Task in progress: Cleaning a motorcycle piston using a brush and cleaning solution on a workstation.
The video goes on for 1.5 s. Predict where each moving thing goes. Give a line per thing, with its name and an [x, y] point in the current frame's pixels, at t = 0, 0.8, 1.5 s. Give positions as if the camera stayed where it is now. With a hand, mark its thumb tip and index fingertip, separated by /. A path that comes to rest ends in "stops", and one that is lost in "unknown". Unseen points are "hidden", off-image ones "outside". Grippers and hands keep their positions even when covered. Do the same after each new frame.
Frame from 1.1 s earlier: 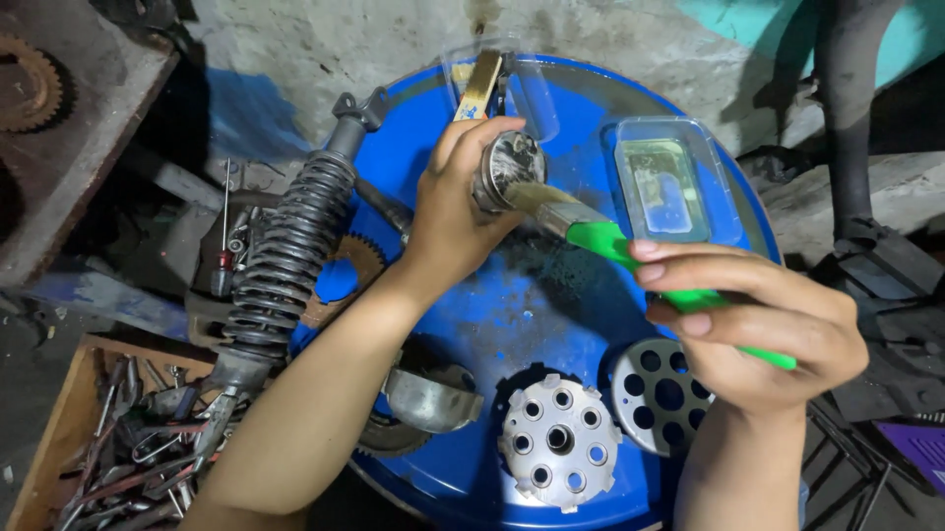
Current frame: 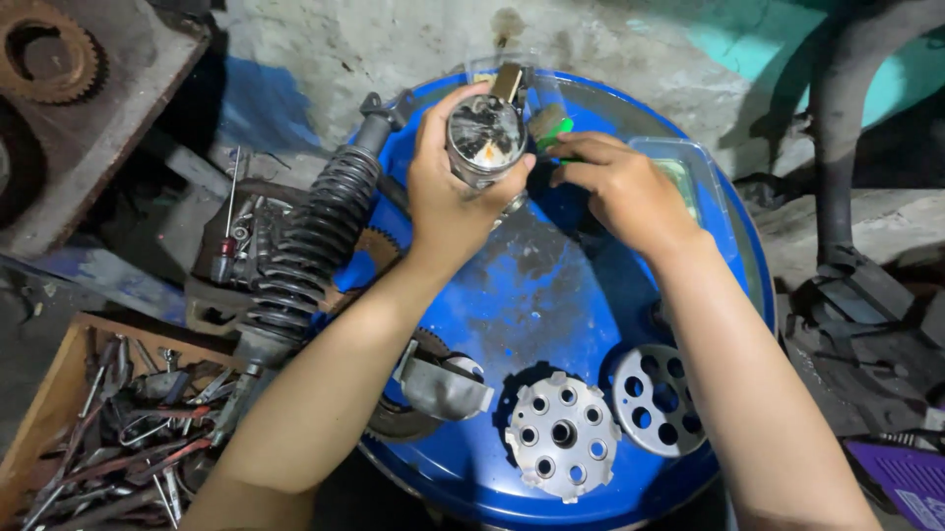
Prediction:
right hand: [607, 186]/[561, 185] [539, 179]/[525, 162] [579, 145]/[580, 141]

